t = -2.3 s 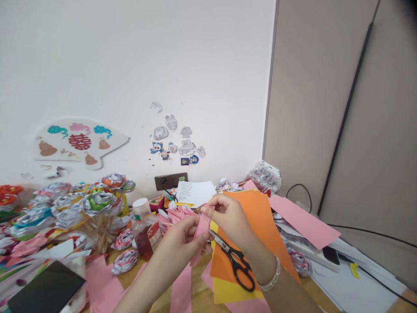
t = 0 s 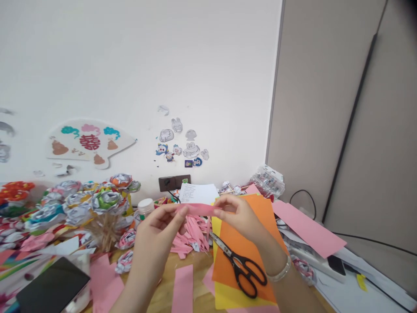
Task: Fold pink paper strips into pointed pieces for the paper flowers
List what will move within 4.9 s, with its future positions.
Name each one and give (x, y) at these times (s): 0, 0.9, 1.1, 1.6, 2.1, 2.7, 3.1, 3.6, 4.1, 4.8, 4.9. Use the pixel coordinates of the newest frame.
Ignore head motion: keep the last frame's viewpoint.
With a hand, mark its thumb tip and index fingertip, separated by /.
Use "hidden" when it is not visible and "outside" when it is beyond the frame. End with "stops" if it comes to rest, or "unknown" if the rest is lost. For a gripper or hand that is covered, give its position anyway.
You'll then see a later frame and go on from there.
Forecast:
pink paper strip: (197, 210) (206, 226) (207, 226) (208, 236) (208, 239) (193, 223) (184, 208) (212, 222) (205, 236) (205, 243) (204, 243)
left hand: (188, 209)/(187, 211) (199, 213)/(198, 218) (198, 212)/(197, 220) (199, 216)/(198, 228) (199, 218)/(194, 236) (178, 208)/(175, 221) (158, 206)/(160, 207) (204, 250)/(209, 247) (201, 216)/(198, 226) stops
right hand: (214, 210)/(214, 209) (199, 224)/(208, 231) (198, 223)/(207, 230) (196, 226)/(202, 236) (192, 235)/(201, 239) (192, 238)/(200, 247) (197, 220)/(196, 231) (211, 207)/(211, 206) (197, 227)/(204, 228) stops

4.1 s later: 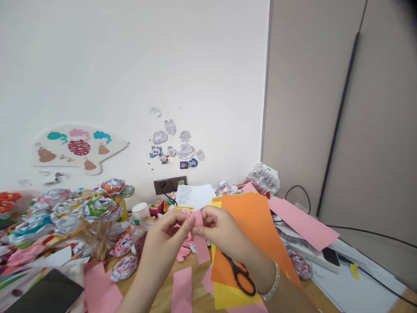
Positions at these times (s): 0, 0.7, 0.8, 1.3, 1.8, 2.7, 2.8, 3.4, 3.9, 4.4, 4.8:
pink paper strip: (200, 238) (200, 244) (200, 245) (200, 242) (192, 232) (192, 232) (192, 232) (194, 227) (193, 232) (193, 236) (193, 230)
left hand: (195, 218)/(193, 228) (198, 220)/(195, 228) (198, 219)/(195, 229) (193, 216)/(193, 228) (189, 214)/(190, 220) (192, 215)/(186, 232) (193, 215)/(185, 233) (199, 219)/(191, 234) (190, 213)/(185, 231) (188, 212)/(187, 220) (195, 221)/(188, 231)
right hand: (192, 230)/(199, 230) (190, 233)/(199, 233) (191, 232)/(199, 233) (190, 232)/(207, 230) (189, 237)/(206, 237) (189, 235)/(208, 237) (189, 235)/(207, 237) (190, 226)/(198, 234) (190, 234)/(209, 235) (188, 237)/(206, 236) (189, 227)/(204, 233)

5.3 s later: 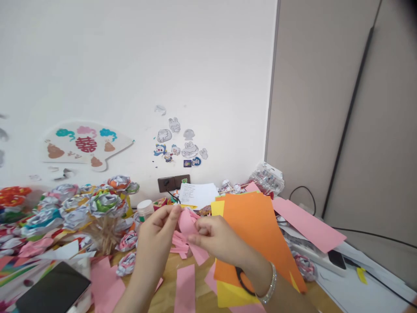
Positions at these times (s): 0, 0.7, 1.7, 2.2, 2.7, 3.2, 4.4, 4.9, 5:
pink paper strip: (192, 234) (194, 212) (191, 209) (191, 211) (195, 211) (195, 209) (198, 208) (203, 216) (203, 224)
left hand: (181, 206)/(184, 214) (199, 216)/(200, 217) (193, 212)/(194, 200) (187, 212)/(184, 201) (194, 214)/(194, 205) (207, 228)/(205, 232) (206, 226)/(204, 233) (200, 238)/(198, 246) (198, 242)/(197, 252)
right hand: (190, 238)/(211, 237) (199, 224)/(194, 227) (202, 222)/(195, 206) (206, 230)/(198, 234) (202, 225)/(201, 227) (208, 225)/(205, 227) (204, 222)/(202, 220) (213, 206)/(211, 192) (206, 216)/(204, 197)

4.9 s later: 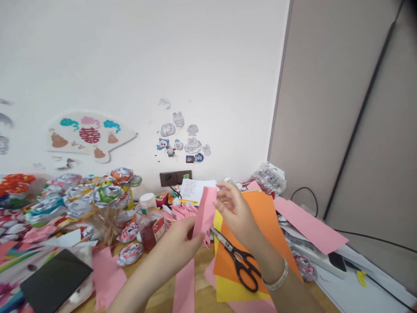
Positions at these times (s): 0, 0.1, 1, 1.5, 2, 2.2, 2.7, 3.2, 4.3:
pink paper strip: (206, 211) (206, 219) (204, 241) (209, 239) (207, 239) (207, 236) (211, 244) (212, 241) (208, 218)
left hand: (202, 232)/(200, 240) (200, 237)/(199, 246) (194, 212)/(192, 224) (198, 215)/(194, 232) (196, 209)/(193, 226) (199, 212)/(199, 225) (201, 216)/(201, 230) (203, 218)/(204, 227) (203, 219)/(193, 233)
right hand: (216, 202)/(216, 188) (210, 211)/(208, 192) (205, 218)/(194, 208) (207, 216)/(197, 208) (209, 218)/(197, 216) (210, 218)/(196, 219) (203, 217)/(206, 226) (207, 216)/(212, 227) (217, 203)/(213, 202)

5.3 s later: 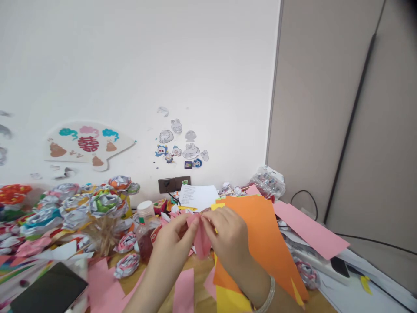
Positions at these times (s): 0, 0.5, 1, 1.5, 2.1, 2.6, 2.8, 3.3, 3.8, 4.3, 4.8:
pink paper strip: (201, 236) (197, 242) (196, 243) (198, 242) (200, 247) (202, 250) (203, 249) (205, 236) (198, 202) (201, 200) (204, 200)
left hand: (201, 219)/(201, 231) (197, 215)/(197, 226) (193, 215)/(193, 228) (197, 215)/(201, 219) (198, 217)/(200, 228) (199, 218)/(201, 230) (202, 221)/(203, 231) (203, 232)/(200, 243) (194, 213)/(187, 217) (200, 213)/(194, 217) (208, 216)/(198, 210)
right hand: (206, 216)/(204, 222) (203, 220)/(197, 214) (206, 225)/(194, 213) (203, 220)/(196, 219) (203, 220)/(203, 220) (201, 221)/(202, 221) (203, 221)/(200, 217) (205, 225)/(191, 217) (208, 226)/(198, 229) (204, 218)/(206, 221) (206, 216)/(207, 211)

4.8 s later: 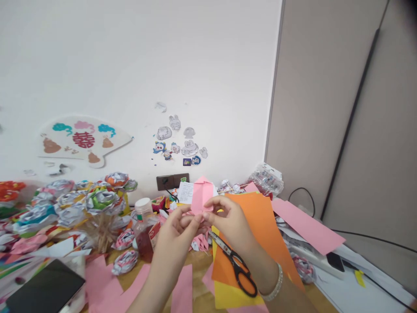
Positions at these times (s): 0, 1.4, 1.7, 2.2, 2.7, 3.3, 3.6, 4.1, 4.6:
pink paper strip: (202, 197) (197, 199) (195, 199) (192, 201) (190, 206) (186, 205) (187, 205) (191, 208) (193, 207)
left hand: (207, 213)/(197, 207) (198, 217)/(195, 224) (195, 216)/(194, 213) (196, 215)/(195, 214) (194, 217)/(193, 210) (192, 217)/(191, 211) (193, 218)/(192, 215) (197, 220)/(195, 217) (201, 221)/(200, 217)
right hand: (204, 213)/(205, 208) (205, 216)/(203, 218) (204, 216)/(200, 217) (200, 216)/(197, 214) (194, 224)/(194, 211) (192, 228)/(190, 213) (196, 228)/(196, 203) (205, 215)/(203, 197) (209, 210)/(205, 197)

